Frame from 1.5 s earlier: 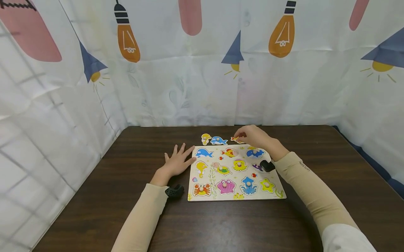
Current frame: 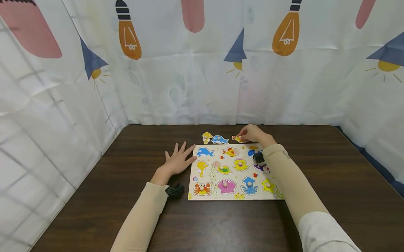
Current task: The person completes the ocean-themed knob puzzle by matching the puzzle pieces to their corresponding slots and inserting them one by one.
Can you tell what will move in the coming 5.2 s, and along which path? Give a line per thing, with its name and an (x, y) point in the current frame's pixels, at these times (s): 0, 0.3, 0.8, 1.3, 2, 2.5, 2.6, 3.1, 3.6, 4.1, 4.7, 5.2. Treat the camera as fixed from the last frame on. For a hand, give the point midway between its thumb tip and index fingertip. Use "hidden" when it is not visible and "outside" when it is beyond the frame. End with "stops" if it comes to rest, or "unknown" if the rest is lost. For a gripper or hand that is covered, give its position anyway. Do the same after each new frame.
orange and yellow fish puzzle piece: (239, 139) (239, 139) (239, 138) (240, 139) (235, 146) (232, 150) stops
right hand: (235, 138) (235, 139) (234, 138) (234, 139) (231, 145) (227, 150) (226, 151) (225, 152) (224, 153) (225, 153) (224, 151) (224, 141)

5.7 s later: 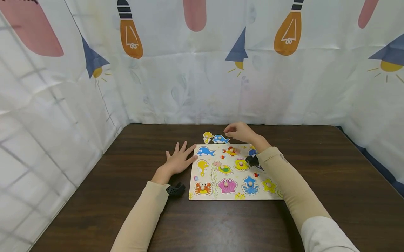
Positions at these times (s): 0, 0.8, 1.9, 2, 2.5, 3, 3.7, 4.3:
blue dolphin puzzle piece: (220, 139) (220, 139) (221, 138) (221, 137) (219, 137) (215, 139) (209, 144) (205, 149)
right hand: (220, 134) (214, 138) (214, 137) (214, 136) (213, 136) (209, 138) (202, 144) (198, 149)

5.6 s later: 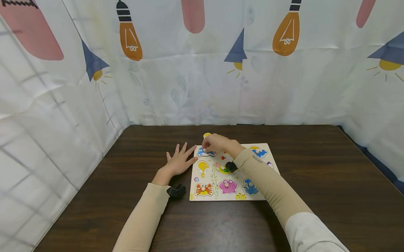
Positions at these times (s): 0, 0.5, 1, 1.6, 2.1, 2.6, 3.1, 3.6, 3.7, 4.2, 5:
right hand: (198, 152) (197, 153) (197, 153) (199, 144) (201, 139) (200, 138) (200, 138) (200, 139) (200, 138) (203, 137) (203, 143)

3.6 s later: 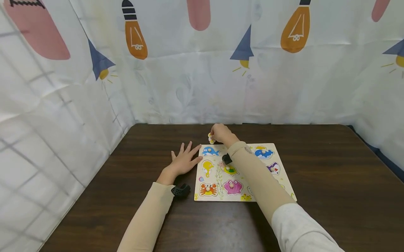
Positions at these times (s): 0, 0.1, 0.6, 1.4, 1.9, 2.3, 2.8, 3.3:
yellow seahorse puzzle piece: (211, 138) (211, 138) (215, 136) (215, 141) (214, 149) (213, 157) (209, 166) hidden
right hand: (205, 138) (205, 138) (208, 136) (208, 142) (207, 150) (205, 158) (200, 167) unknown

